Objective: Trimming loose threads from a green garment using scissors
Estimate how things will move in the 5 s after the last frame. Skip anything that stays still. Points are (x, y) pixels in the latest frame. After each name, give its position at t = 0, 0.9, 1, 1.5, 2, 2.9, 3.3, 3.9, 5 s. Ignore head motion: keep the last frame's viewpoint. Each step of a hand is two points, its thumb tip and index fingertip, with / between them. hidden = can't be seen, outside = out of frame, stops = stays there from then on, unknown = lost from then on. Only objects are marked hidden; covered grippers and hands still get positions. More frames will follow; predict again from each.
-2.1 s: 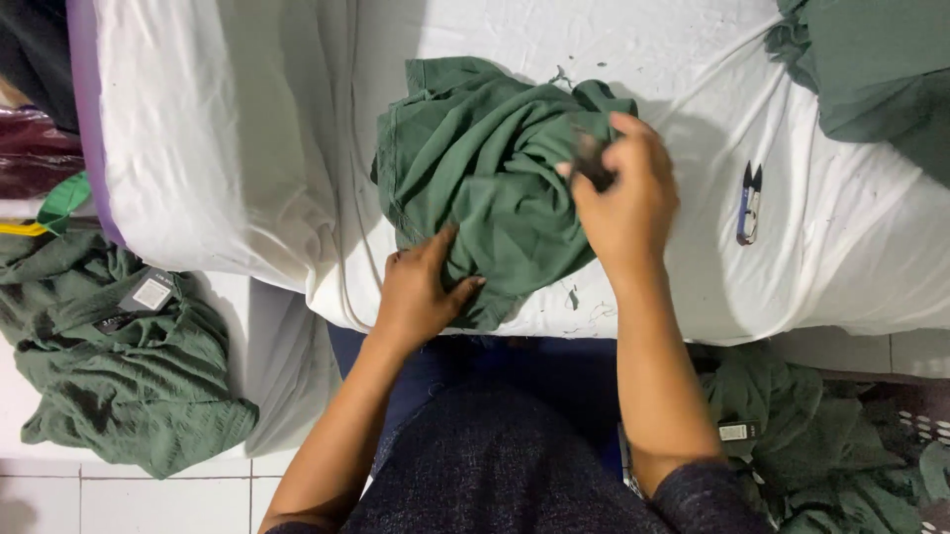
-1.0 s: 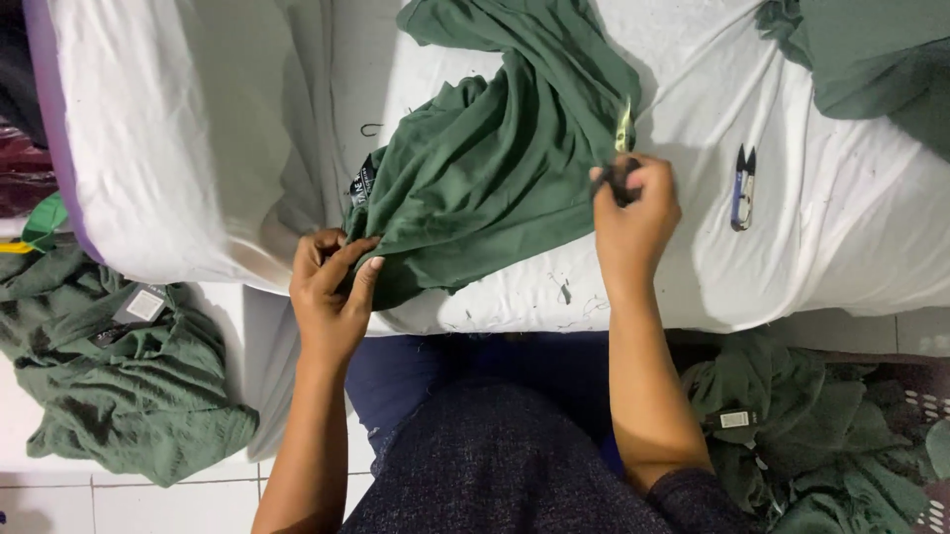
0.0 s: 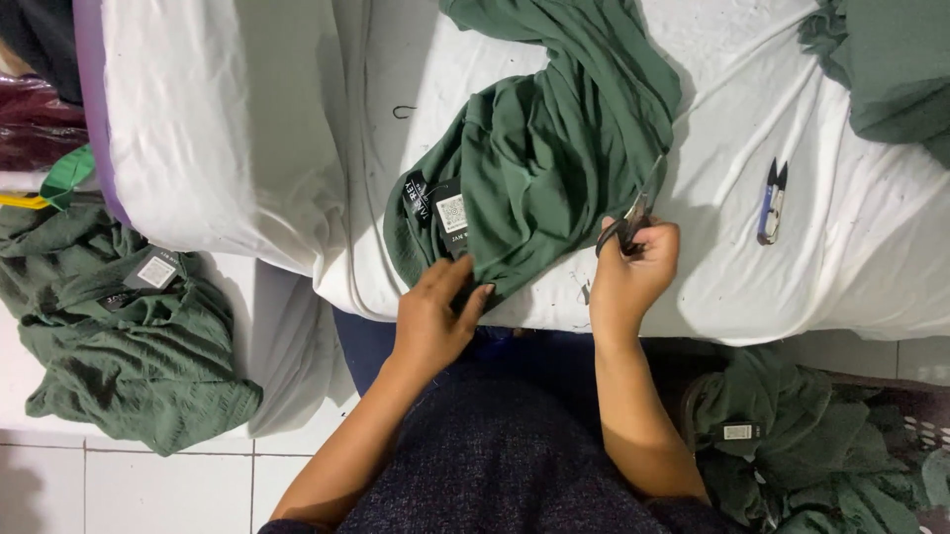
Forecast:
green shirt with black hang tag: (549, 156) (566, 151) (565, 136) (547, 128) (531, 160) (522, 155) (524, 161) (521, 156) (522, 149)
black-handled scissors: (631, 220) (762, 194) (743, 186) (661, 259) (603, 311) (659, 295) (642, 295) (515, 241) (495, 236)
left hand: (486, 289)/(469, 261) (424, 215)/(417, 165) (390, 135)/(395, 113) (384, 211)/(384, 168) (439, 225)/(418, 188) (401, 246)/(365, 226) (467, 276)/(473, 243) (455, 262)/(446, 238) (409, 280)/(409, 281)
right hand: (612, 216)/(636, 240) (711, 193)/(748, 206) (703, 186)/(729, 202) (633, 264)/(661, 271) (572, 313)/(603, 329) (634, 280)/(652, 302) (632, 285)/(651, 318) (500, 238)/(528, 246) (497, 240)/(521, 253)

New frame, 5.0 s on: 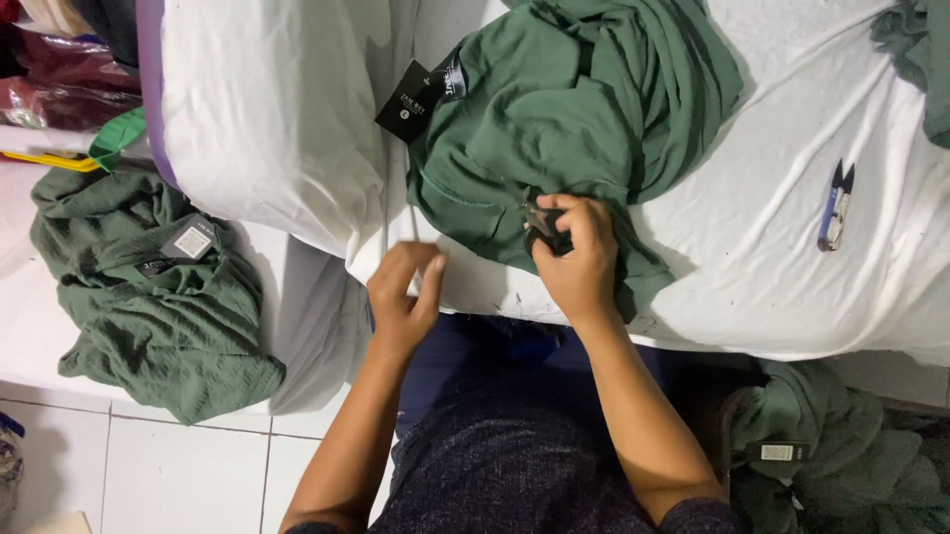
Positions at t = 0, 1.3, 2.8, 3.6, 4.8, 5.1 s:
black-handled scissors: (536, 218) (606, 306) (550, 279) (523, 278) (548, 281) (559, 283)
left hand: (445, 257)/(445, 259) (591, 328)/(575, 261) (415, 249)/(454, 236) (420, 250)/(465, 235) (409, 230)/(457, 220) (400, 228)/(449, 220)
right hand: (537, 223)/(563, 236) (574, 308)/(598, 313) (524, 274)/(563, 284) (512, 273)/(540, 290) (520, 283)/(550, 283) (534, 287)/(567, 297)

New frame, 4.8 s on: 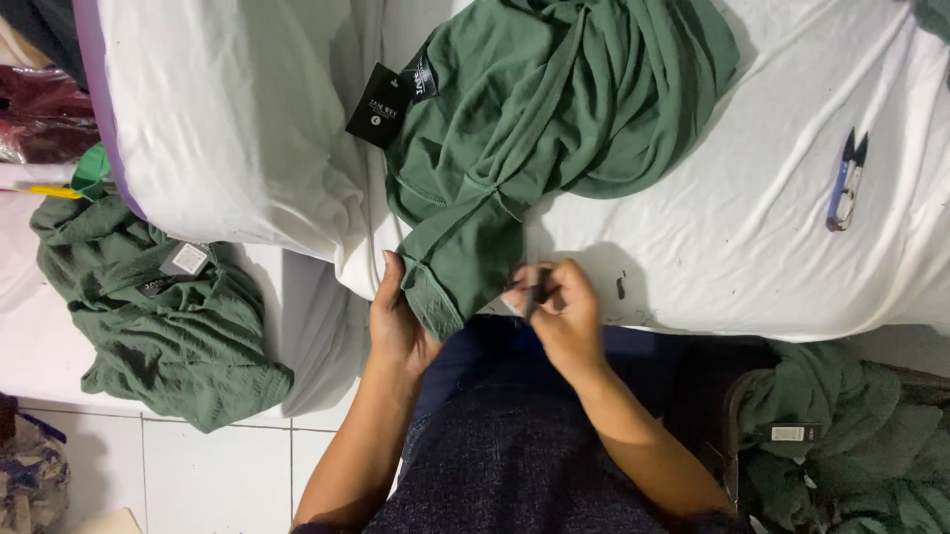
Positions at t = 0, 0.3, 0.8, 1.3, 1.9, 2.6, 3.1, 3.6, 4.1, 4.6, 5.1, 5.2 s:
green shirt with black hang tag: (549, 126) (544, 122) (545, 122) (551, 107) (553, 25) (544, 126) (545, 126) (548, 122) (560, 107) (559, 124) (574, 136) (573, 136)
black-handled scissors: (534, 288) (546, 291) (521, 221) (545, 254) outside (587, 259) (590, 253) (612, 176) (613, 216) (619, 178) (743, 223) (749, 223)
left hand: (388, 247)/(439, 229) (379, 246)/(432, 230) (407, 281)/(422, 245) (473, 288)/(485, 273) (192, 140)/outside (445, 284)/(446, 238) (448, 273)/(444, 252) (451, 293)/(439, 271) (499, 193)/(490, 138) (489, 272)/(483, 269) (489, 286)/(480, 275) (496, 289)/(482, 275)
right hand: (506, 292)/(537, 290) (520, 296)/(554, 304) (504, 221)/(545, 230) (513, 267)/(554, 277) outside (575, 259)/(607, 273) (563, 253)/(598, 263) (592, 188)/(622, 201) (591, 226)/(617, 239) (583, 172)/(632, 188) (721, 209)/(751, 225) (719, 218)/(746, 239)

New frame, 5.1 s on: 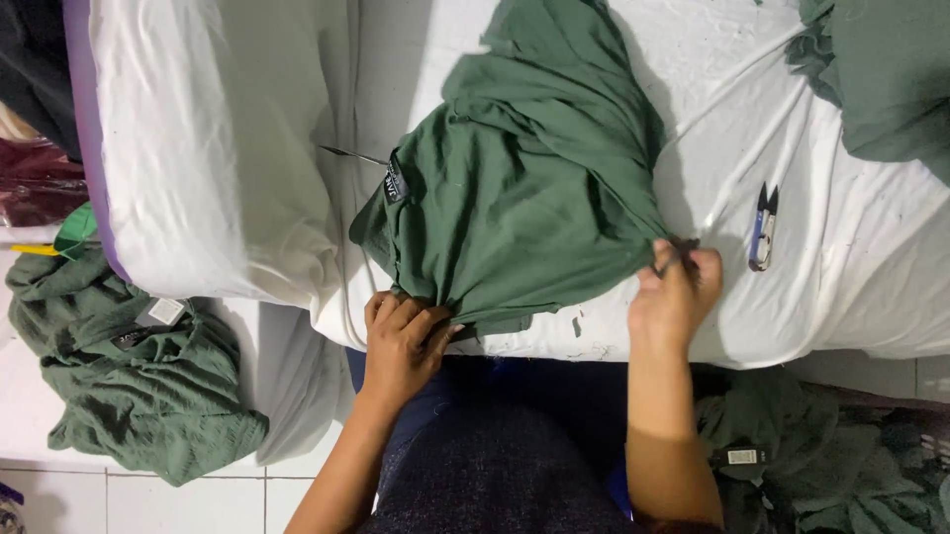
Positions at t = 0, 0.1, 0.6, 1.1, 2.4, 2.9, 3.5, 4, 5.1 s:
green shirt with black hang tag: (527, 185) (526, 186) (525, 174) (525, 189) (552, 174) (547, 187) (550, 187) (546, 185) (556, 186)
black-handled scissors: (680, 258) (684, 258) (585, 201) (513, 133) (506, 174) (613, 317) (572, 212) (579, 198) (535, 224)
left hand: (456, 322)/(447, 312) (462, 325)/(449, 312) (415, 234)/(411, 204) (398, 256)/(392, 223) (475, 188)/(480, 192) (463, 190)/(471, 191) (406, 238)/(411, 205) (431, 252)/(418, 210) (413, 241)/(426, 248)
right hand: (661, 246)/(687, 260) (659, 254)/(683, 272) (562, 192)/(597, 202) (499, 150)/(528, 149) (482, 198)/(524, 197) (600, 328)/(622, 320) (544, 226)/(575, 236) (551, 205)/(581, 217) (506, 234)/(540, 245)

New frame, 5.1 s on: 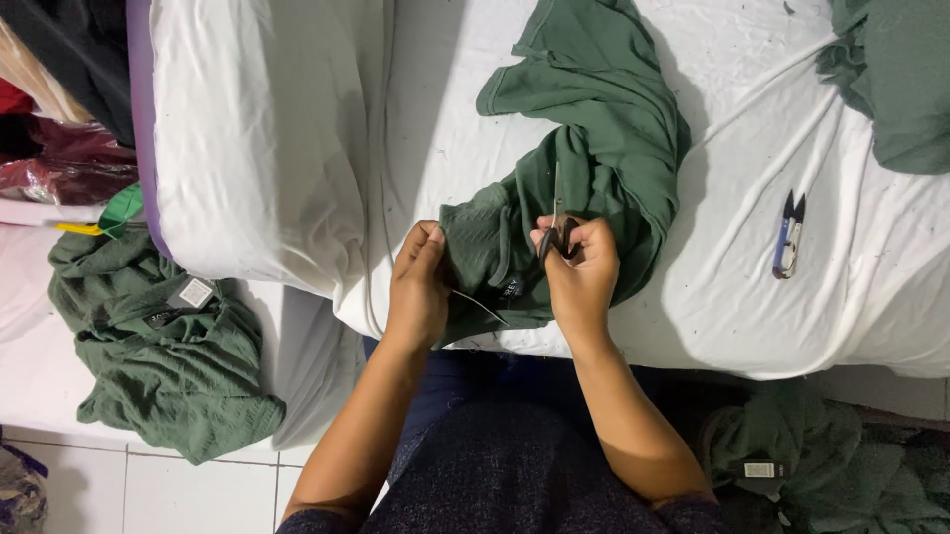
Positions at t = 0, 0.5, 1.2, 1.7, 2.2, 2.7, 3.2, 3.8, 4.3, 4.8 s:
green shirt with black hang tag: (579, 185) (578, 188) (573, 190) (548, 180) (434, 37) (498, 95) (566, 148) (623, 126) (574, 47) (571, 152)
black-handled scissors: (557, 223) (567, 216) (608, 210) (601, 231) (577, 220) (549, 208) (715, 205) (846, 72) (845, 38) (762, 261)
left hand: (436, 235)/(449, 242) (439, 247)/(451, 254) (482, 211)/(485, 206) (383, 157)/(383, 157) (216, 60)/(235, 5) (421, 194)/(401, 188) (427, 257)/(452, 188) (463, 140)/(481, 103) (359, 68)/(359, 15) (354, 194)/(360, 185)
right hand: (527, 231)/(561, 244) (540, 223)/(567, 237) (570, 228)/(603, 233) (598, 254)/(621, 252) outside (510, 216)/(544, 188) (630, 201)/(705, 171) (797, 62)/(923, 40) (702, 138)/(791, 105) (682, 265)/(757, 233)

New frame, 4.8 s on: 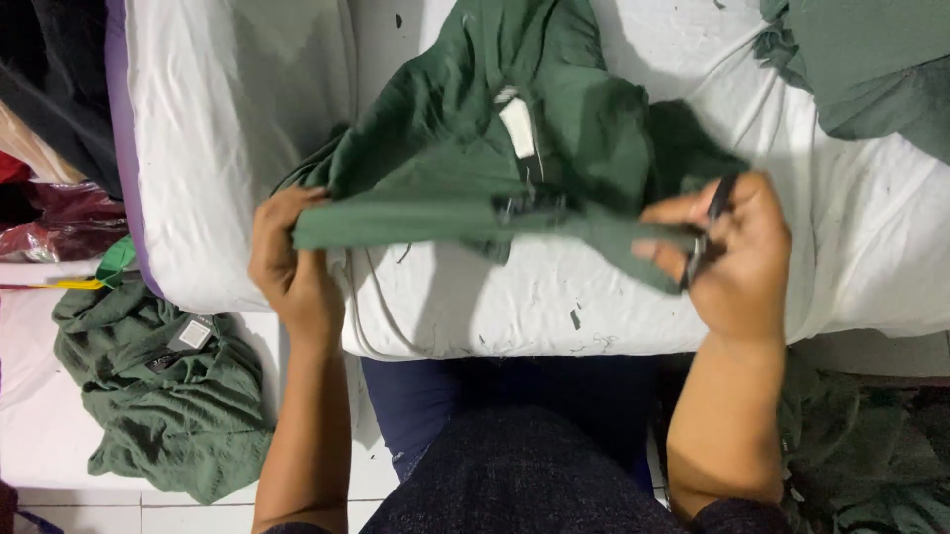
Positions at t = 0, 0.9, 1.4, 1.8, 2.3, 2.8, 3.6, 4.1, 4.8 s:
green shirt with black hang tag: (505, 148) (516, 187) (509, 188) (509, 188) (509, 188) (509, 188) (509, 188) (502, 206) (487, 209)
black-handled scissors: (707, 230) (576, 268) (568, 257) (592, 262) (509, 190) (581, 209) (578, 315) (564, 290) (555, 308)
left hand: (320, 213)/(325, 204) (464, 306)/(462, 292) (448, 311)/(457, 289) (503, 234)/(494, 217) (465, 251)/(461, 256) (414, 295)/(407, 291) (431, 348)/(421, 333) (471, 302)/(464, 286) (469, 296)/(471, 278)
right hand: (636, 244)/(699, 205) (553, 266)/(584, 245) (544, 251)/(561, 241) (549, 279)/(584, 249) (487, 204)/(514, 176) (547, 195)/(579, 190) (540, 309)/(570, 295) (536, 288)/(565, 269) (544, 325)/(574, 307)

